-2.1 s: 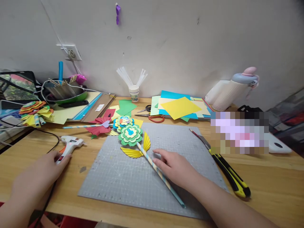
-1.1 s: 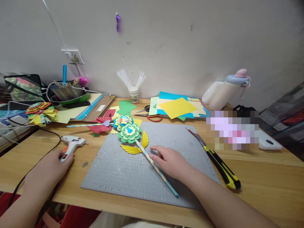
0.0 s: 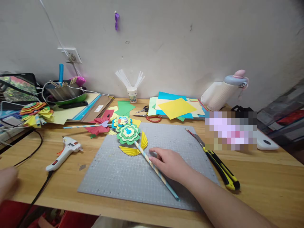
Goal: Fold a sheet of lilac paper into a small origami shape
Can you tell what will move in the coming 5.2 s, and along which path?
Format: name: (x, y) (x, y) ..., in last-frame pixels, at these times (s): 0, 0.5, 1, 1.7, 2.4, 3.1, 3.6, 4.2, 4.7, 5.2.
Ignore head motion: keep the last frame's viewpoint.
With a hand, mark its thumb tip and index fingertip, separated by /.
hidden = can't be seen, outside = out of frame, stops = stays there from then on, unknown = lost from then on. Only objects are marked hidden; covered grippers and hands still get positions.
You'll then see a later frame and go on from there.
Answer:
yellow paper sheet: (177, 108) (177, 108) (177, 108) (177, 108) (177, 108) (177, 108) (177, 108) (175, 108) (178, 96) (170, 107)
right hand: (151, 158)/(149, 153) (154, 151)/(152, 151) (162, 138)/(165, 139) (178, 131)/(176, 125) (181, 133)/(178, 126) (178, 133)/(176, 126) (173, 132)/(173, 124) (171, 113)/(170, 110) (176, 102)/(177, 98) (163, 112)/(162, 109)

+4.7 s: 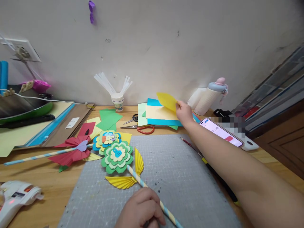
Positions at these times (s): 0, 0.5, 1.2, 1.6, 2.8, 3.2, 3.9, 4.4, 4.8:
green paper flower with striped stem: (129, 168) (129, 168) (130, 169) (129, 168) (129, 168) (129, 169) (136, 171) stops
yellow paper sheet: (168, 102) (161, 114) (160, 112) (156, 97) (167, 110) stops
blue paper sheet: (161, 122) hidden hidden (163, 104) hidden hidden hidden hidden hidden
pale green paper sheet: (142, 115) (142, 115) (142, 115) (142, 115) (142, 115) (143, 109) (148, 108) (153, 106) (155, 106)
right hand: (168, 110)/(168, 105) (155, 121)/(154, 117) (158, 121)/(156, 117) (165, 110)/(166, 107) (157, 124)/(157, 121) (159, 121)/(159, 118) (159, 119)/(159, 116) stops

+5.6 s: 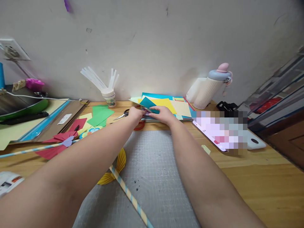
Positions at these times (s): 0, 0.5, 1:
pale green paper sheet: (136, 101) (140, 95) (138, 99)
right hand: (149, 112)/(149, 109) (150, 108)/(150, 103) (148, 113)/(148, 110)

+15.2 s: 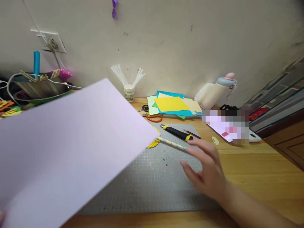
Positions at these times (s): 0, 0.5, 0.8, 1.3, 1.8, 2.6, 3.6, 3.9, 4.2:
lilac paper sheet: hidden (116, 193) (118, 213) (137, 224) (150, 219) (129, 216) (158, 205) (161, 208) (165, 213)
right hand: (184, 162)/(182, 155) (176, 219)/(161, 220) (179, 219)/(165, 222) (194, 206)/(189, 211) (212, 185)/(196, 165) (170, 198)/(162, 180) (168, 184)/(163, 165) (173, 190)/(168, 168) (176, 195)/(170, 173)

